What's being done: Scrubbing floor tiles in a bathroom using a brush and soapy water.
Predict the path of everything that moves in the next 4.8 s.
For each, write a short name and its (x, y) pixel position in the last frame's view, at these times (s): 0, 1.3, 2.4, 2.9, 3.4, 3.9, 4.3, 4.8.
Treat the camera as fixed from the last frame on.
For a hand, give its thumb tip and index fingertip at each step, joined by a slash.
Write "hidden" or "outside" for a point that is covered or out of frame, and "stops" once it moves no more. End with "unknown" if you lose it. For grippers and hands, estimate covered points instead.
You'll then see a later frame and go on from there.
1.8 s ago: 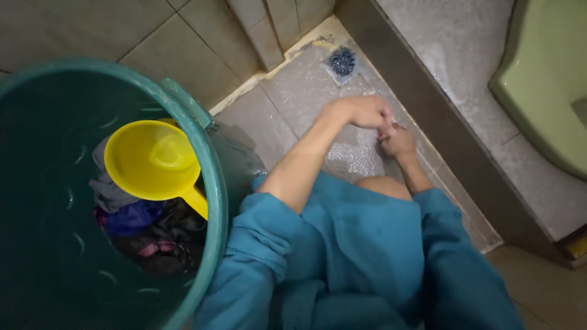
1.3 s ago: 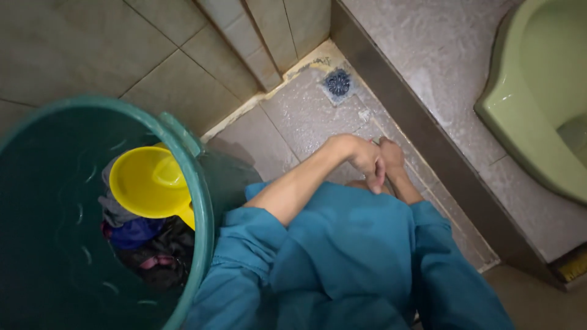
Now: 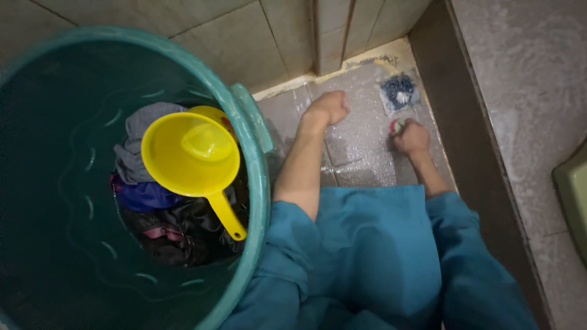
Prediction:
red and white scrub brush: (399, 127) (338, 144) hidden (339, 85) (375, 65) (379, 54) (390, 61) (383, 95)
left hand: (345, 110)/(344, 106) (319, 77)/(307, 61) (310, 45)/(304, 37) (310, 49)/(307, 50) (315, 55)/(312, 57) (318, 56)/(312, 64) (320, 59)/(313, 66) (321, 63)/(315, 70)
right hand: (391, 133)/(401, 127) (338, 143)/(344, 136) (319, 92)/(324, 90) (336, 93)/(344, 84) (368, 70)/(380, 64) (372, 53)/(387, 60) (385, 65)/(401, 57) (378, 96)/(389, 96)

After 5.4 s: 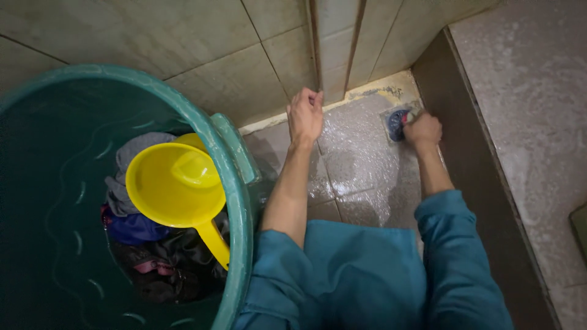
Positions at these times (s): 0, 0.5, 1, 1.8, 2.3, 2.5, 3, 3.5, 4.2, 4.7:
red and white scrub brush: (409, 119) (395, 114) (392, 131) (408, 125) (412, 85) (410, 98) (406, 84) (397, 76) (383, 104) (371, 86)
left hand: (321, 93)/(315, 99) (322, 95)/(316, 100) (325, 94)/(318, 101) (324, 94)/(317, 101) (325, 95)/(320, 99) (333, 81)/(327, 86) (295, 110)/(287, 112) (299, 114)/(292, 116) (303, 112)/(297, 113) (303, 119)/(296, 114)
right hand: (402, 120)/(417, 117) (390, 117)/(403, 116) (389, 136)/(398, 130) (400, 132)/(410, 125) (407, 86)/(421, 87) (404, 105)/(417, 103) (398, 88)/(411, 89) (387, 79)/(401, 84) (379, 109)/(392, 105) (367, 95)/(376, 94)

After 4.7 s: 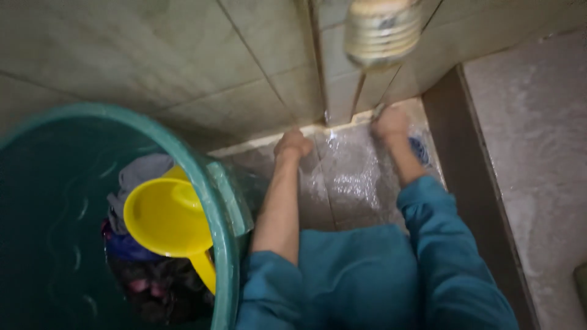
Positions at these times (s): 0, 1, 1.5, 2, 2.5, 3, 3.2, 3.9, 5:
red and white scrub brush: (378, 114) (365, 194) (330, 174) (329, 181) (338, 192) (298, 251) (298, 251) (330, 172) (308, 140)
left hand: (306, 139)/(299, 132) (305, 139)/(301, 134) (301, 143)/(301, 142) (291, 184)/(295, 174) (277, 202)/(248, 184) (287, 202)/(266, 183) (290, 218)/(273, 195) (268, 152)/(252, 130) (268, 166)/(248, 145)
right hand: (374, 117)/(383, 117) (368, 192)/(374, 184) (337, 166)/(348, 156) (335, 170)/(348, 155) (335, 166)/(353, 156) (273, 186)/(265, 166) (267, 195)/(254, 170) (339, 171)/(349, 150) (323, 138)/(322, 131)

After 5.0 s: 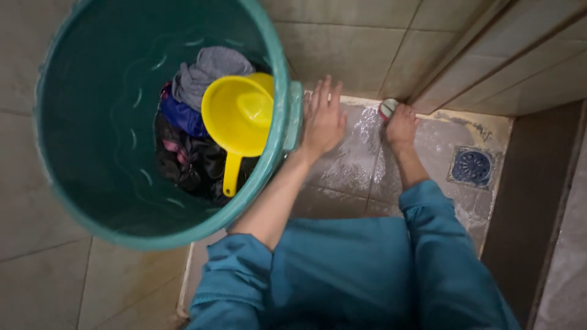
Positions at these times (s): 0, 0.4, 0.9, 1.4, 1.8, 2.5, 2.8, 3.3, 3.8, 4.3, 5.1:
red and white scrub brush: (389, 109) (389, 113) (380, 144) (371, 173) (371, 166) (377, 160) (376, 163) (375, 168) (373, 172) (380, 174) (397, 154)
left hand: (345, 114)/(337, 83) (349, 135)/(348, 103) (349, 167)/(352, 136) (357, 161)/(354, 133) (373, 227)/(377, 223) (385, 242)/(384, 231) (402, 201)/(402, 195) (373, 191)/(375, 190) (365, 156)/(367, 142) (367, 145)/(365, 126) (364, 126)/(358, 104)
right hand: (395, 116)/(398, 108) (391, 121)/(402, 107) (359, 148)/(370, 134) (366, 178)/(376, 171) (370, 171)/(377, 166) (370, 170)/(379, 165) (370, 179)/(381, 171) (383, 170)/(402, 167) (379, 178)/(390, 174) (376, 182)/(389, 178) (395, 160)/(405, 156)

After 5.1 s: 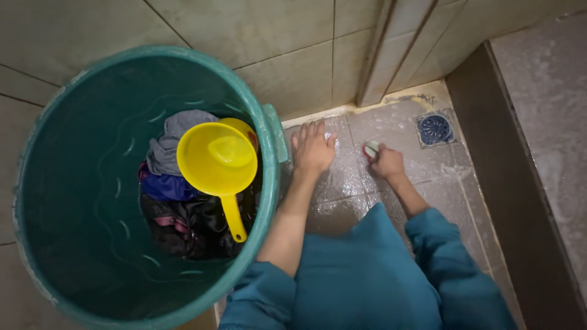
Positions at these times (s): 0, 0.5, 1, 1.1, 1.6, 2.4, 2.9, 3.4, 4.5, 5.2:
red and white scrub brush: (372, 150) (366, 166) (372, 166) (367, 155) (348, 166) (351, 142) (339, 124) (346, 124) (359, 140) (363, 148)
left hand: (333, 135)/(320, 119) (335, 135)/(320, 119) (335, 139)/(323, 124) (335, 146)/(324, 130) (328, 155)/(318, 140) (324, 164)/(316, 147) (332, 171)/(319, 151) (327, 168)/(318, 150) stops
right hand: (373, 157)/(380, 151) (371, 173)/(372, 165) (373, 175)/(382, 166) (369, 164)/(375, 155) (356, 175)/(355, 163) (355, 151)/(355, 138) (341, 129)/(346, 119) (348, 130)/(351, 121) (359, 148)/(365, 138) (363, 157)/(370, 144)

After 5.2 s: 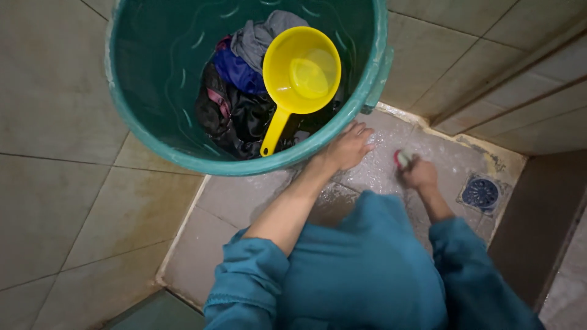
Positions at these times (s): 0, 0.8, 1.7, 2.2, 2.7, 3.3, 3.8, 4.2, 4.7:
red and white scrub brush: (403, 160) (408, 152) (390, 117) (374, 123) (368, 162) hidden hidden hidden hidden
left hand: (371, 148)/(372, 132) (370, 147)/(370, 131) (369, 151)/(372, 135) (371, 150)/(373, 135) (367, 151)/(372, 130) (365, 150)/(368, 129) (363, 148)/(366, 128) (351, 154)/(361, 135) (350, 155)/(360, 143)
right hand: (398, 168)/(411, 161) (404, 161)/(413, 152) (388, 120)/(398, 117) (375, 134)/(384, 125) (366, 165)/(367, 156) (350, 169)/(354, 163) (358, 147)/(360, 133) (360, 110)/(364, 100) (353, 135)/(358, 133)

